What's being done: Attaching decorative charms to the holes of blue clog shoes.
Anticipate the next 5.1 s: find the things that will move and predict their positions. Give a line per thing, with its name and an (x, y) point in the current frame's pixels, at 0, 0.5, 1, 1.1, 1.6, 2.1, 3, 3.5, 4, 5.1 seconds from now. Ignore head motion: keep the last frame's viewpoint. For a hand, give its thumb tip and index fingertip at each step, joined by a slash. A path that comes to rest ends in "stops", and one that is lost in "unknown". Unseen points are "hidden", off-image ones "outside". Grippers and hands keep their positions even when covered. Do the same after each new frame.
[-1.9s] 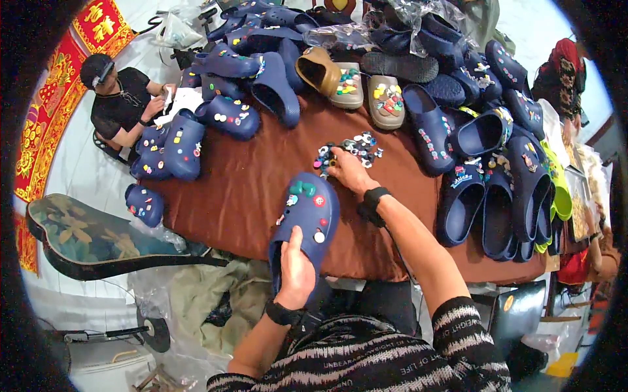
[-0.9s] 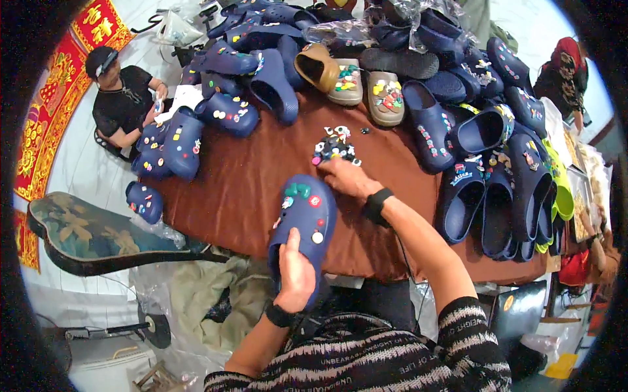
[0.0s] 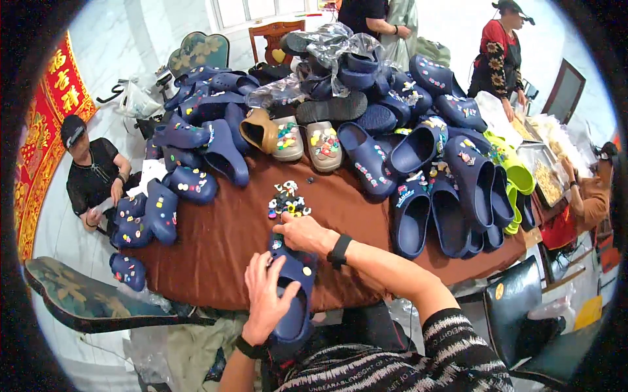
green bow charm: hidden hidden hidden hidden hidden (288, 237) hidden hidden (304, 222) (304, 222)
left hand: (293, 283)/(282, 262) (302, 284)/(289, 264) (307, 279)/(293, 259) (305, 277)/(290, 259) (317, 271)/(300, 255) (303, 273)/(274, 244) (301, 272)/(268, 242) (300, 272)/(269, 243) (299, 276)/(261, 247) (299, 273)/(271, 247)
right hand: (287, 239)/(281, 233) (280, 241)/(280, 228) (289, 233)/(286, 228) (286, 239)/(283, 234) (312, 196)/(306, 191) (291, 240)/(283, 232) (279, 229)/(280, 225) (294, 195)/(293, 192) (270, 260)/(274, 252) (300, 234)/(296, 231)

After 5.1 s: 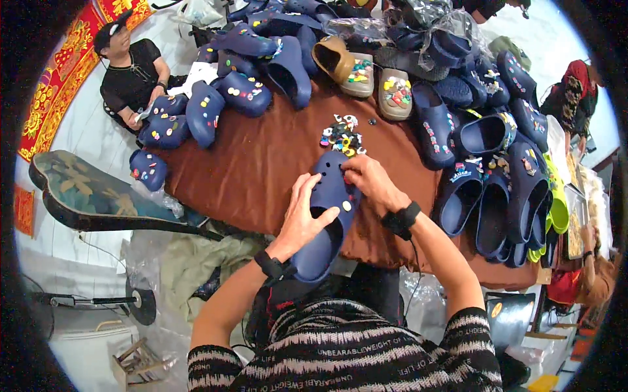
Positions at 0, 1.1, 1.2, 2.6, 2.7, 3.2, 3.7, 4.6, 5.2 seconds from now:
round red charm: (345, 173) (364, 161) (362, 154) hidden hidden hidden hidden hidden hidden
round cream charm: (346, 206) (346, 206) (346, 206) (361, 184) (362, 184) (366, 182) stops
left hand: (336, 211)/(316, 175) (336, 210)/(321, 180) (336, 210)/(321, 180) (333, 211)/(321, 184) (335, 212)/(323, 185) (309, 170)/(307, 156) (329, 187)/(327, 172) (329, 199)/(328, 187) (329, 200)/(328, 187)
right hand: (349, 171)/(345, 167) (363, 161)/(367, 159) (364, 158)/(367, 155) (359, 189)/(366, 188) (369, 166)/(375, 163) (358, 166)/(358, 160) (352, 154)/(352, 151) (353, 140)/(356, 131) (364, 136)/(362, 136)

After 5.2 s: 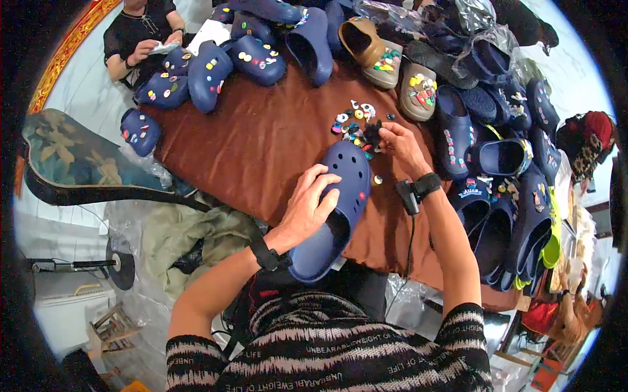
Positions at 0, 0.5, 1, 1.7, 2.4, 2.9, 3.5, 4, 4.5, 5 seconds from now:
white winged rainbow charm: (373, 130) (374, 147) (359, 172) (354, 156) (349, 157) (355, 160) stops
red and white rectangular charm: hidden hidden hidden hidden hidden hidden (373, 143) (368, 171) (363, 175) (360, 174)
right hand: (381, 130)/(378, 129) (378, 153)/(377, 153) (368, 179)/(366, 172) (360, 166)/(360, 161) (366, 170)/(361, 162) (386, 147)/(386, 142) (375, 145)/(375, 140) (372, 171)/(369, 167) (365, 182)/(369, 179) (361, 183)/(364, 180)

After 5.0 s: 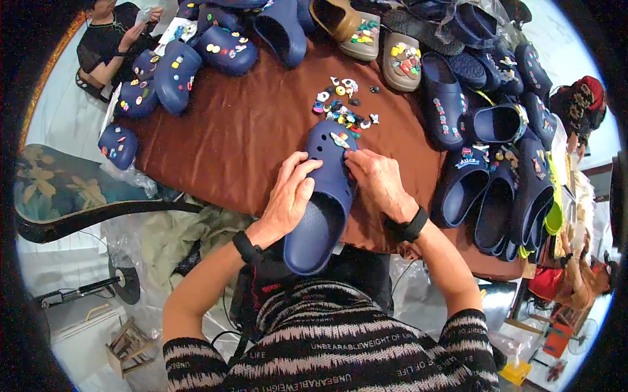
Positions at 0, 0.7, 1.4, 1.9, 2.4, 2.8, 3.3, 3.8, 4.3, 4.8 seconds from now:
white and teal charm: hidden hidden hidden hidden hidden hidden hidden (355, 115) (372, 148) (358, 171)
right hand: (349, 164)/(353, 160) (354, 146)/(357, 148) (346, 145)/(354, 143) (354, 148)/(357, 146) (349, 157)/(352, 152) (360, 150)/(360, 144) (371, 121)/(375, 116) (356, 113)/(355, 116) (376, 149)/(373, 152) (360, 176)/(362, 171)

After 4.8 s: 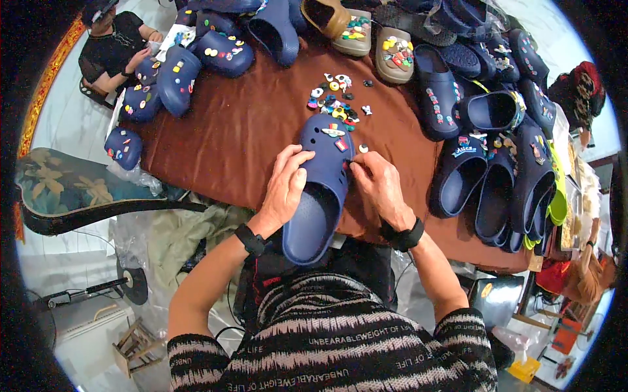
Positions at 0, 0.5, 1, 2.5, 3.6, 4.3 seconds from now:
round cream charm: (363, 148) (363, 148) (363, 148) (363, 148) (369, 146) (346, 184)
white and teal charm: (351, 162) (344, 174) (344, 173) (339, 175) (344, 173) (344, 173)
right hand: (354, 167)/(356, 162) (347, 181)/(350, 176) (351, 182)/(347, 172) (342, 184)/(343, 176) (367, 147)/(365, 150) (348, 186)/(348, 181)

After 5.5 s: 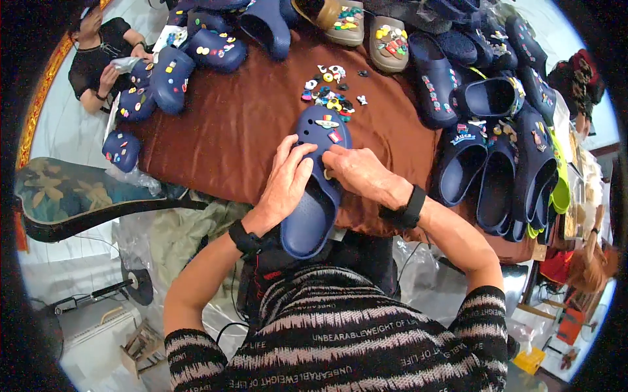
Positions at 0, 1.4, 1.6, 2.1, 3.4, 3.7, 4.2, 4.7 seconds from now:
left hand: (309, 162)/(311, 147) (311, 165)/(314, 149) (309, 165)/(313, 149) (308, 163)/(312, 149) (308, 162)/(312, 148) (307, 163)/(311, 148) (304, 166)/(307, 149) (303, 167)/(298, 143)
right hand: (331, 172)/(334, 166) (349, 163)/(344, 154) (349, 166)/(344, 158) (347, 163)/(346, 157) (342, 164)/(342, 156) (353, 167)/(344, 157) (366, 97)/(372, 99) (346, 105)/(350, 103)

